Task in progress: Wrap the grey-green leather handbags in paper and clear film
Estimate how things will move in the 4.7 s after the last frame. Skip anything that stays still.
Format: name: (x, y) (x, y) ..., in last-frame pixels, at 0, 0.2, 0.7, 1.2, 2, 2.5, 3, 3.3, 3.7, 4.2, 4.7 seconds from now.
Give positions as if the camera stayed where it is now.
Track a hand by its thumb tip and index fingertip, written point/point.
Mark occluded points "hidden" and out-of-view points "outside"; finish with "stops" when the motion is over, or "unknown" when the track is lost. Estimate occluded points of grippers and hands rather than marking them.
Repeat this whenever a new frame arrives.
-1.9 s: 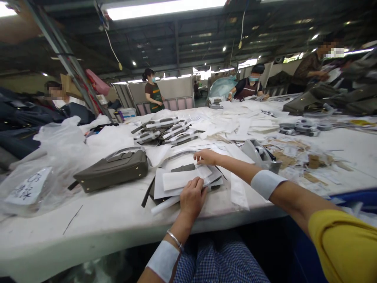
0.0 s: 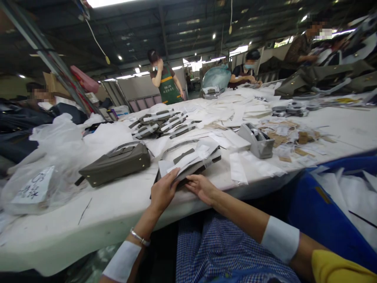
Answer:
grey-green handbag with white paper wrapping: (187, 161) (188, 163) (188, 162) (187, 160) (183, 154) (196, 160) (197, 169) (197, 169) (198, 167) (198, 164) (196, 167)
translucent wrapping strip: (204, 153) (205, 157) (204, 155) (204, 153) (200, 142) (213, 152) hidden hidden hidden (216, 155) hidden
translucent wrapping strip: (237, 168) (237, 168) (237, 168) (238, 166) (203, 194) (193, 179) (178, 160) (176, 157) (172, 150) (186, 172) (194, 176)
left hand: (177, 180)/(179, 168) (176, 182)/(181, 169) (178, 180)/(180, 167) (179, 180)/(181, 166) (176, 170)/(173, 158) (191, 178)/(193, 168) (198, 186)/(202, 177) (199, 186)/(202, 177) (199, 187)/(202, 177) (199, 188)/(196, 178) (198, 188)/(197, 176)
right hand: (187, 177)/(188, 173) (188, 177)/(188, 176) (211, 177)/(209, 175) (233, 157)/(231, 159) (188, 186)/(183, 171) (199, 177)/(196, 177) (175, 158)/(178, 156) (173, 154)/(173, 152) (169, 143)/(170, 143) (196, 175)/(190, 179) (193, 168)/(189, 170)

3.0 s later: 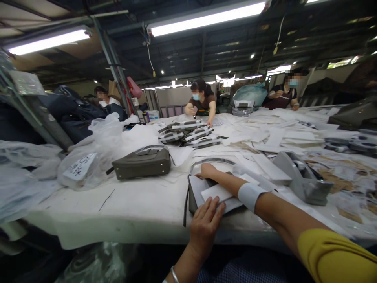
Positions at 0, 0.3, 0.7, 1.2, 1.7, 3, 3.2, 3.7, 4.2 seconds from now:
grey-green handbag with white paper wrapping: (219, 193) (219, 192) (220, 191) (222, 188) (218, 190) (225, 192) stops
translucent wrapping strip: (197, 175) (196, 171) (195, 164) (206, 194) (214, 202) (212, 218) (215, 220) (225, 233) (224, 234)
left hand: (218, 214)/(224, 205) (219, 214)/(224, 205) (218, 215)/(224, 204) (218, 216)/(217, 204) (217, 216)/(219, 201) (211, 214)/(215, 200) (211, 214)/(216, 200) (209, 212)/(216, 200) (212, 216)/(215, 197)
right hand: (195, 172)/(198, 170) (194, 167)/(194, 165) (193, 156)/(194, 156) (218, 200)/(210, 202) (216, 191)/(210, 191) (223, 244)/(213, 234) (220, 235)/(214, 236) (224, 219)/(218, 208) (221, 216)/(217, 214)

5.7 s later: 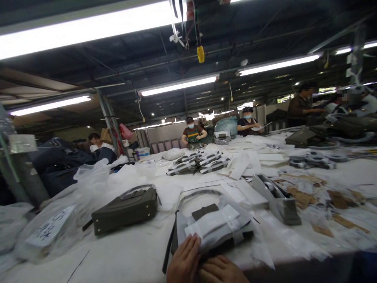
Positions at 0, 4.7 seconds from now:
right hand: outside/(199, 274) (251, 161)/(256, 166)

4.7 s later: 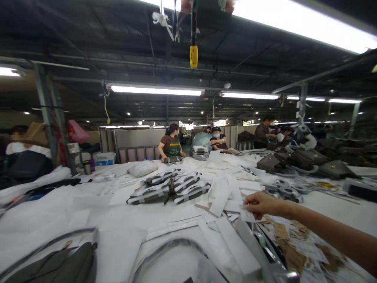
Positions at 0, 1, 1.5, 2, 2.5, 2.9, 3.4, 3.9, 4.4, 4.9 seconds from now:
right hand: (243, 208)/(246, 212) (297, 220)/(287, 214) outside outside outside outside outside outside (238, 269)/(232, 260) (262, 243)/(267, 252)

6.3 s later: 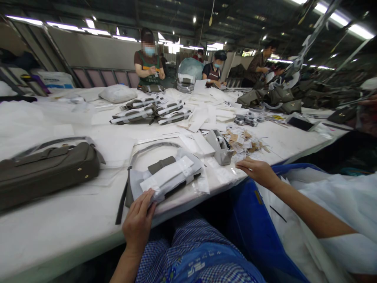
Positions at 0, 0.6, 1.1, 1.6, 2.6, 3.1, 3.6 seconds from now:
grey-green handbag with white paper wrapping: (165, 175) (158, 179) (153, 183) (151, 184) (151, 183) (160, 179) (162, 177)
translucent wrapping strip: (186, 167) (180, 165) hidden hidden (173, 177) (177, 173) (183, 173)
translucent wrapping strip: (153, 188) (152, 190) (149, 193) (148, 195) (148, 196) (153, 192) (152, 191)
piece of clear tape: (236, 166) (167, 210) (155, 201) (153, 196) (153, 188) (152, 185) (150, 187)
left hand: (154, 201)/(154, 189) (154, 202)/(151, 189) (153, 202)/(145, 187) (155, 202)/(145, 187) (153, 200)/(137, 188) (153, 201)/(150, 190) (153, 202)/(154, 190)
right hand: (239, 168)/(236, 167) (169, 216)/(172, 213) (160, 205)/(162, 198) (158, 197)/(162, 190) (157, 190)/(157, 187) (149, 185)/(150, 179) (147, 179)/(138, 165)

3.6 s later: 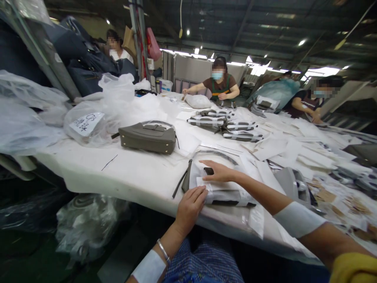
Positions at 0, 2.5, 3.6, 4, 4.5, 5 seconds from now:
brown hang tag with string: hidden hidden (277, 205) (291, 219) (293, 216) (238, 178)
right hand: (203, 178)/(199, 162) outside/(373, 183) (278, 211)/(275, 196) (280, 219)/(280, 200) (283, 212)/(263, 198) (239, 168)/(228, 169)

